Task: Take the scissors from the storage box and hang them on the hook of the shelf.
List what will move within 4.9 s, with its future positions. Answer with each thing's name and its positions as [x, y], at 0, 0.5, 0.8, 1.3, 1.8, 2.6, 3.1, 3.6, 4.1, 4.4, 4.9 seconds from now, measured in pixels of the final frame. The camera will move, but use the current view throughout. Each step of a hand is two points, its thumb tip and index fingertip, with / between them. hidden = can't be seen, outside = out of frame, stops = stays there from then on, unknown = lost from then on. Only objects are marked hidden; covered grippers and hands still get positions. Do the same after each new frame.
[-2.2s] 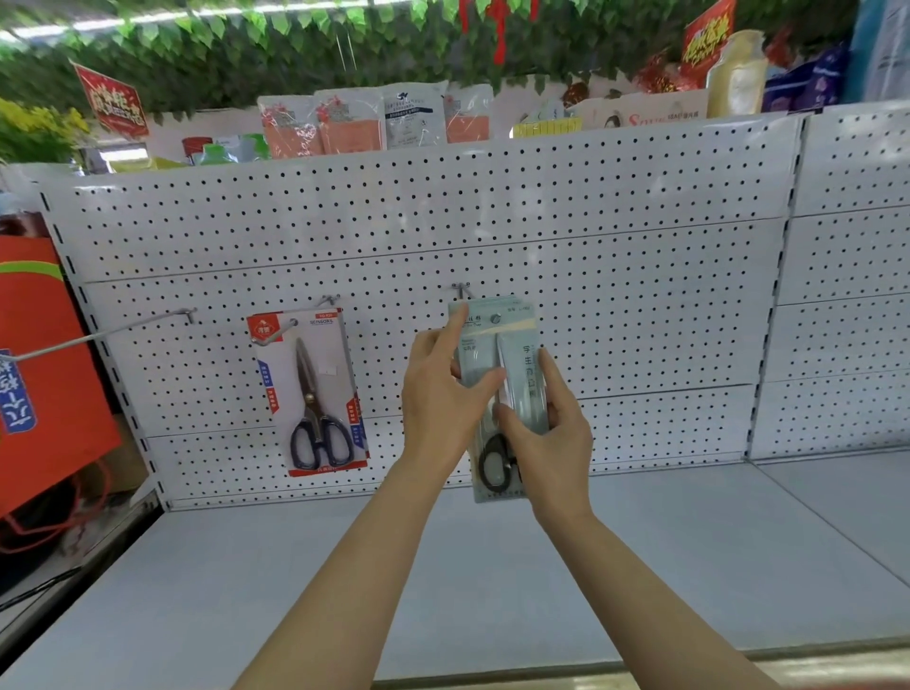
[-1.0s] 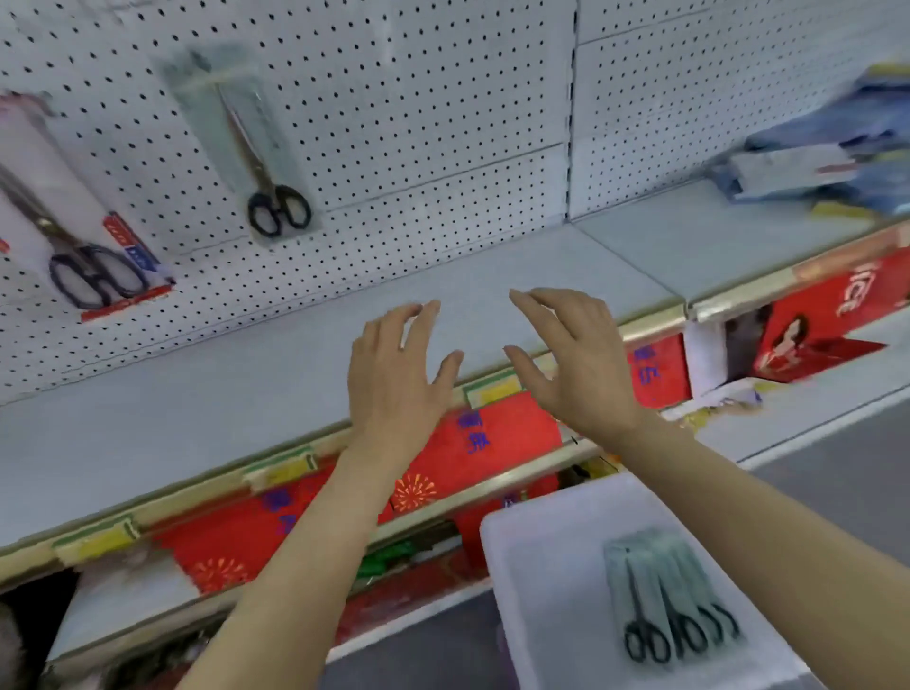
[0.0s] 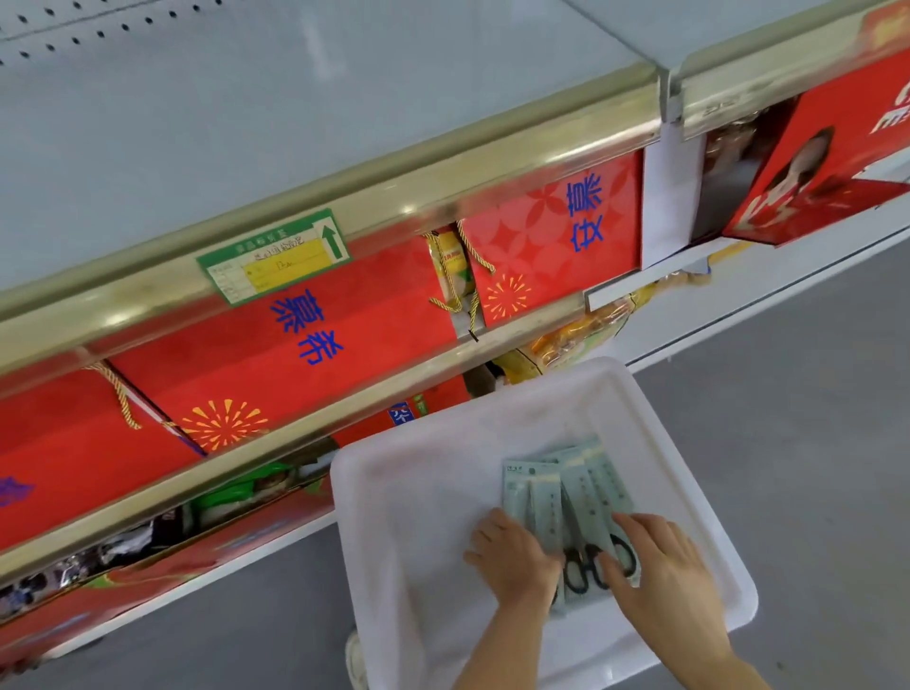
black-handled scissors in pale green pack: [536, 526] [472, 534] [456, 521] hidden hidden hidden hidden hidden hidden hidden hidden
black-handled scissors in pale green pack: [582, 519] [586, 503] [588, 496] [224, 389] hidden hidden hidden hidden hidden hidden hidden
left hand: [552, 552]/[493, 520] [484, 538]/[455, 522] [472, 526]/[435, 477] unknown
right hand: [604, 560]/[620, 528] [567, 577]/[612, 516] [586, 577]/[613, 499] [117, 555]/[248, 307] unknown

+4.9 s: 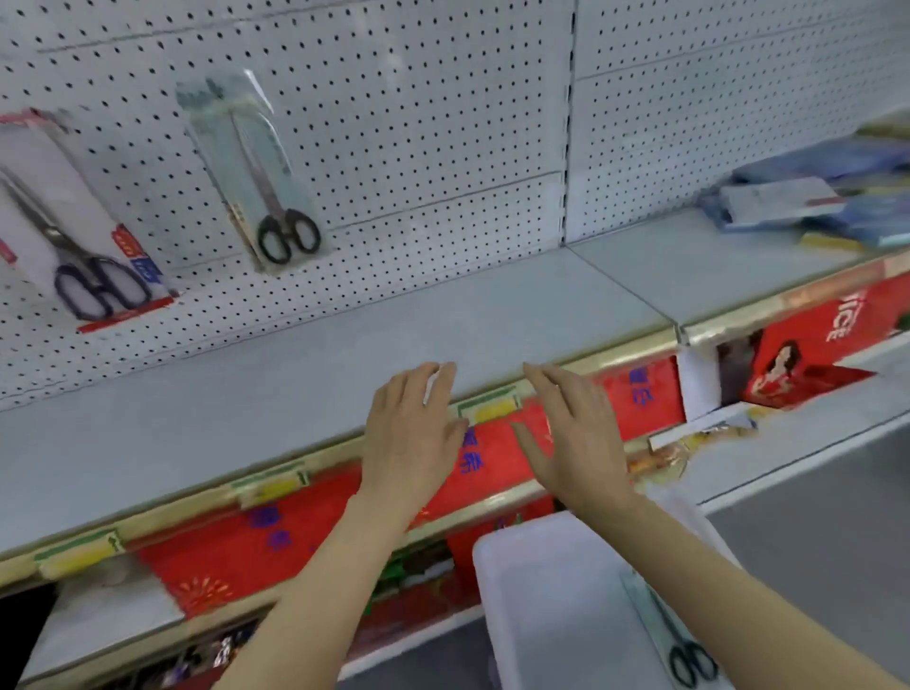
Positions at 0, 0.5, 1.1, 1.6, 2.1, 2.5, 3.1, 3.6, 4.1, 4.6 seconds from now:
black-handled scissors in pale green pack: hidden hidden [641, 607] [590, 603] [551, 587] [458, 524] [275, 318] [246, 180] [237, 171] hidden
black-handled scissors in pale green pack: [671, 629] [671, 629] [687, 604] [643, 617] [609, 604] [539, 538] [423, 344] [376, 258] [322, 228] [260, 183]
left hand: [461, 423]/[448, 367] [602, 628]/[586, 587] [683, 649]/[606, 607] [612, 619]/[554, 563] [556, 593]/[518, 546] [467, 540]/[409, 497] [289, 323]/[182, 267] [265, 185]/[155, 117] [232, 177]/[164, 139] [228, 134]/[144, 54]
right hand: [519, 417]/[530, 365] [675, 610]/[682, 572] [707, 656]/[711, 606] [646, 642]/[676, 633] [616, 626]/[619, 584] [548, 561]/[554, 501] [429, 366]/[452, 297] [381, 280]/[409, 208] [325, 242]/[348, 171] [259, 200]/[287, 138]

